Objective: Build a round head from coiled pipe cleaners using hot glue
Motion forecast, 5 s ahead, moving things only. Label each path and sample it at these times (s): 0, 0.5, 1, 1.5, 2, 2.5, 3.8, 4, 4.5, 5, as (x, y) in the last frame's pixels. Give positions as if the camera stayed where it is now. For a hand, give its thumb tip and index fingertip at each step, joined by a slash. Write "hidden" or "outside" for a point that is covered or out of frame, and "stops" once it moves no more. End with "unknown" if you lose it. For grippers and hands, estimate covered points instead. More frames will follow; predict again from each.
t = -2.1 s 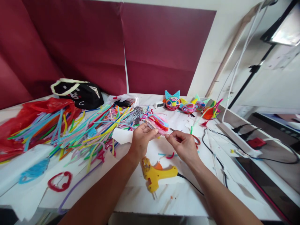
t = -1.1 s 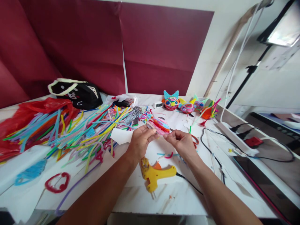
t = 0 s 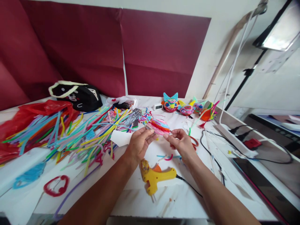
left hand: (155, 130)/(152, 130) (155, 130)/(153, 129) (155, 129)/(154, 129) (156, 130)/(155, 130) (155, 129)/(154, 129) (159, 131)/(158, 128) (162, 133)/(160, 126) (161, 133)/(159, 127) (161, 132)/(158, 127) (157, 129)/(155, 125)
right hand: (165, 134)/(172, 133) (165, 134)/(168, 126) stops

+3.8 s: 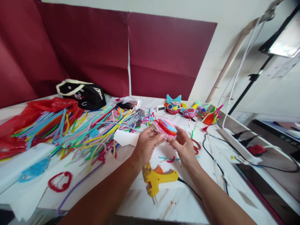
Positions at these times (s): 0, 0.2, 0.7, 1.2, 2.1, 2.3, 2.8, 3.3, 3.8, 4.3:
left hand: (166, 134)/(163, 128) (165, 134)/(163, 128) (165, 133)/(162, 128) (161, 130)/(159, 126) (157, 129)/(154, 129) (157, 129)/(154, 128) (156, 129)/(155, 128) (158, 129)/(159, 129) (166, 134)/(166, 132) (168, 136)/(165, 134)
right hand: (168, 137)/(173, 126) (168, 137)/(172, 127) (168, 137)/(173, 127) (168, 136)/(172, 127) (168, 137)/(170, 131) stops

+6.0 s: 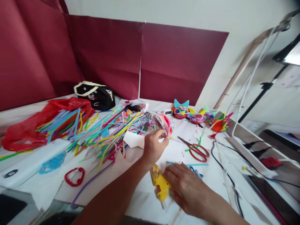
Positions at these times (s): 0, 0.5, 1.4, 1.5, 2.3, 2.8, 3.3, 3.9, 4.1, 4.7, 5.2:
pink, red and blue coiled pipe cleaner head: (163, 124) (157, 121) (176, 128) (177, 129) stops
yellow hot glue gun: (161, 183) (168, 186) (203, 149) (203, 150) (203, 151) (203, 152) (203, 153) (203, 154) (201, 155) (204, 154) (201, 156)
left hand: (166, 137)/(168, 137) (160, 132)/(162, 133) (168, 138)/(171, 138) (169, 139)/(173, 139) stops
right hand: (174, 192)/(162, 180) (174, 190)/(170, 184) (196, 155)/(193, 146) (196, 156)/(193, 148) (197, 156)/(197, 153) (198, 157)/(197, 154) (197, 159)/(197, 156) stops

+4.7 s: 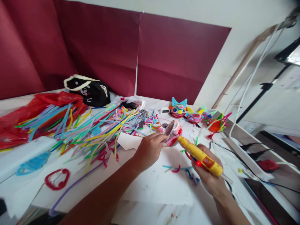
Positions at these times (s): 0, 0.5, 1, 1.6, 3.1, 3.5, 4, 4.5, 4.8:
pink, red and blue coiled pipe cleaner head: (173, 133) (172, 131) (173, 132) (172, 131) (165, 129) (153, 121) (162, 124) (169, 130) (168, 130)
yellow hot glue gun: (200, 157) (197, 159) (200, 157) (195, 160) (194, 158) (167, 176) (161, 187) stops
left hand: (164, 142)/(168, 141) (163, 141)/(168, 140) (165, 142)/(169, 142) (163, 140)/(168, 139) (157, 137)/(160, 134) (149, 128)/(151, 124) (156, 134)/(161, 131) (162, 139)/(168, 140) (160, 139)/(168, 138)
right hand: (193, 162)/(193, 158) (192, 164)/(192, 161) (195, 163)/(195, 160) (191, 164)/(192, 163) (187, 156)/(190, 150) (166, 175)/(164, 172) (177, 155)/(173, 143) (171, 135)/(168, 126) (171, 133)/(169, 126)

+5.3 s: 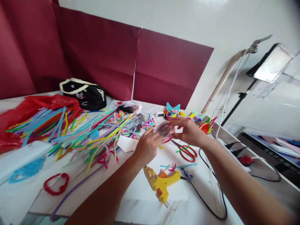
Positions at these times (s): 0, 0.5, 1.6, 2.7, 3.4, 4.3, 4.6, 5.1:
pink, red and blue coiled pipe cleaner head: (165, 132) (166, 134) (170, 139) (163, 129) (166, 129) (169, 131) stops
left hand: (159, 140)/(165, 141) (158, 140)/(165, 141) (161, 143)/(166, 144) (163, 135)/(160, 134) (166, 137)/(165, 135) (159, 131)/(160, 131) (157, 130)/(159, 131) (157, 131)/(157, 133)
right hand: (169, 134)/(168, 131) (171, 133)/(167, 135) (172, 135)/(171, 137) (167, 145)/(164, 149) (171, 140)/(172, 140) (177, 141)/(178, 142) stops

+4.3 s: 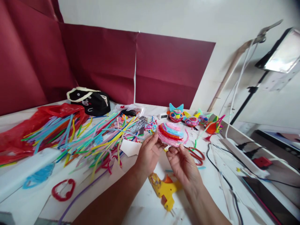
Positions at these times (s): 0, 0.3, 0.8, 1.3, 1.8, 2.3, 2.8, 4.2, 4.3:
left hand: (160, 134)/(161, 135) (158, 133)/(160, 134) (159, 134)/(159, 136) (158, 134)/(160, 134) (159, 134)/(162, 137) (170, 142)/(173, 139) (170, 142)/(170, 140) (170, 139)/(168, 134) (170, 140)/(168, 134)

